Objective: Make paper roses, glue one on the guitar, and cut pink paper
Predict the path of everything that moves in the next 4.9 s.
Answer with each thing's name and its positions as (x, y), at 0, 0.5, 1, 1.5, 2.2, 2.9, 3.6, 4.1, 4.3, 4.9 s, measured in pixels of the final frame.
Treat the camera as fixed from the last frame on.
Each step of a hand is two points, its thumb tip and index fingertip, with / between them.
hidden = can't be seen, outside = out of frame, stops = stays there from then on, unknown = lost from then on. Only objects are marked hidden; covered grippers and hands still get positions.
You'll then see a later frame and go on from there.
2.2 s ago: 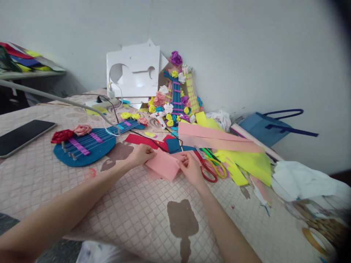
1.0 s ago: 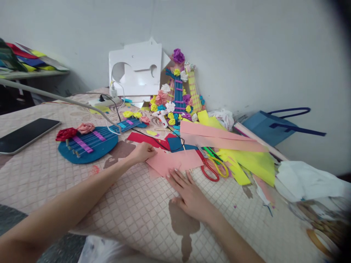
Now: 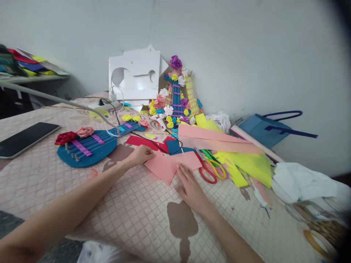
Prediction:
small folded pink paper piece: (162, 167) (165, 158) (160, 172) (162, 168) (163, 171) (166, 172) (162, 169) (161, 158) (162, 156) (167, 170)
scissors with red and yellow handles: (207, 166) (207, 166) (207, 166) (207, 166) (207, 166) (207, 166) (207, 167) (212, 156) (201, 162) (192, 165)
left hand: (156, 156)/(153, 158) (158, 147)/(154, 152) (175, 160)/(177, 150) (178, 153)/(174, 155) (169, 166)/(172, 156) (167, 168)/(172, 167) (166, 167)/(168, 166) (163, 156)/(166, 153) (162, 153)/(166, 150) (169, 169)/(172, 167)
right hand: (176, 185)/(177, 166) (176, 162)/(173, 162) (172, 172)/(175, 175) (174, 170)/(176, 173) (175, 171)/(178, 174) (177, 167)/(179, 172) (204, 168)/(211, 166) (208, 159)/(205, 161) (196, 164)/(193, 165) (182, 169)/(189, 167)

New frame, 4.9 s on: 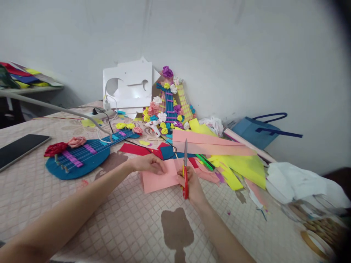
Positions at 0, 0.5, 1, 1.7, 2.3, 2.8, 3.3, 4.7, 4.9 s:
small folded pink paper piece: (160, 177) (158, 167) (151, 150) (150, 150) (151, 150) (151, 156) stops
scissors with red and yellow handles: (185, 171) (187, 171) (176, 181) (174, 183) stops
left hand: (162, 176)/(166, 174) (159, 166)/(162, 165) (151, 150)/(152, 147) (151, 149)/(153, 147) (151, 150)/(153, 148) (151, 155)/(152, 151) (149, 155)/(151, 153) stops
right hand: (175, 176)/(183, 173) (177, 172)/(181, 174) (181, 177)/(165, 189) (169, 188)/(158, 186) (179, 180)/(163, 193) (180, 179)/(164, 194) (180, 179)/(166, 196) stops

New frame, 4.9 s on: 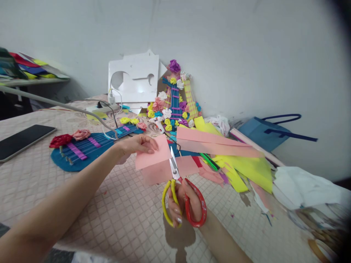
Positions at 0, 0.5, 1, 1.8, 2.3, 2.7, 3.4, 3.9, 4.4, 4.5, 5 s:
small folded pink paper piece: (154, 153) (154, 153) (154, 155) (155, 156) (156, 159) (156, 159) (157, 162) stops
left hand: (154, 154)/(156, 151) (154, 153)/(156, 150) (154, 154)/(156, 152) (155, 156)/(157, 154) (157, 160)/(160, 157) (157, 160)/(159, 157) (158, 163)/(161, 161) (158, 162)/(160, 161) (157, 163)/(161, 162) stops

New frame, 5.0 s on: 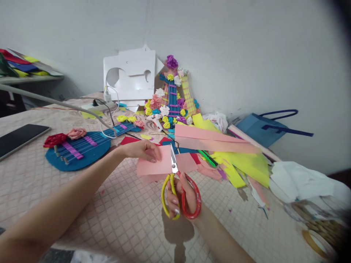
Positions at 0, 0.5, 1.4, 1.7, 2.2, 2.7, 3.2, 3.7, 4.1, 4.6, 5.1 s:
small folded pink paper piece: (155, 162) (154, 163) (143, 143) (141, 146) stops
wide pink paper strip: (180, 162) (180, 162) (180, 162) (180, 162) (180, 162) (167, 167) (166, 167) (166, 168) (168, 168) (174, 164) (165, 168)
scissors with red and yellow handles: (177, 176) (177, 176) (192, 168) (199, 165) (201, 163) (204, 167) stops
left hand: (156, 163)/(159, 162) (156, 163)/(159, 162) (146, 141)/(146, 139) (143, 142)/(142, 140) (154, 162)/(153, 156) (151, 164)/(150, 159) (152, 162)/(154, 155) (152, 165)/(154, 165) (152, 165)/(155, 165) (161, 162)/(163, 164) (164, 148)/(161, 165)
right hand: (182, 171)/(168, 188) (184, 171)/(169, 189) (183, 169)/(189, 171) (201, 165)/(206, 166) (204, 166)/(209, 163) (195, 162)/(196, 164) (195, 162)/(196, 164) (194, 163)/(196, 165) (197, 163)/(197, 164) (202, 159)/(201, 159) (167, 172)/(162, 172)

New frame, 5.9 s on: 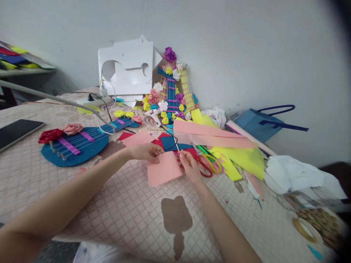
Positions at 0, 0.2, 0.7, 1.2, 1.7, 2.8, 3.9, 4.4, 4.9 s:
wide pink paper strip: (165, 169) (163, 172) (162, 174) (161, 174) (160, 175) (169, 171) (170, 172) (169, 173) (169, 174)
left hand: (161, 165)/(166, 160) (162, 167)/(169, 161) (162, 166)/(162, 163) (161, 167)/(159, 165) (161, 165)/(159, 164) (169, 160)/(160, 160) (171, 158)/(163, 160) (170, 159)/(161, 161) (169, 160)/(159, 162)
right hand: (181, 154)/(178, 154) (176, 158)/(173, 161) (173, 164)/(176, 164) (175, 167)/(175, 163) (165, 179)/(161, 173) (177, 162)/(179, 167) (178, 161)/(179, 165) (177, 161)/(179, 166) (175, 164)/(179, 168)

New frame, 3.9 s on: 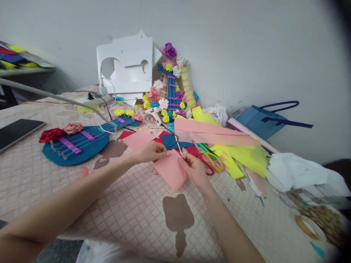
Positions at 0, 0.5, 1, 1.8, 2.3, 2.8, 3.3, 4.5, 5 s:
wide pink paper strip: (171, 170) (171, 172) (170, 173) (166, 172) (160, 168) (153, 167) stops
left hand: (173, 156)/(164, 159) (171, 158)/(162, 160) (170, 158)/(160, 160) (165, 158)/(159, 159) (156, 158)/(151, 159) (151, 157)/(146, 160) (151, 157)/(145, 159) (149, 160)/(146, 158) (149, 151)/(150, 152)
right hand: (179, 159)/(180, 164) (178, 160)/(180, 164) (176, 162)/(180, 167) (172, 171)/(176, 170) (171, 174)/(173, 169) (162, 194)/(157, 172) (165, 203)/(154, 185) unknown

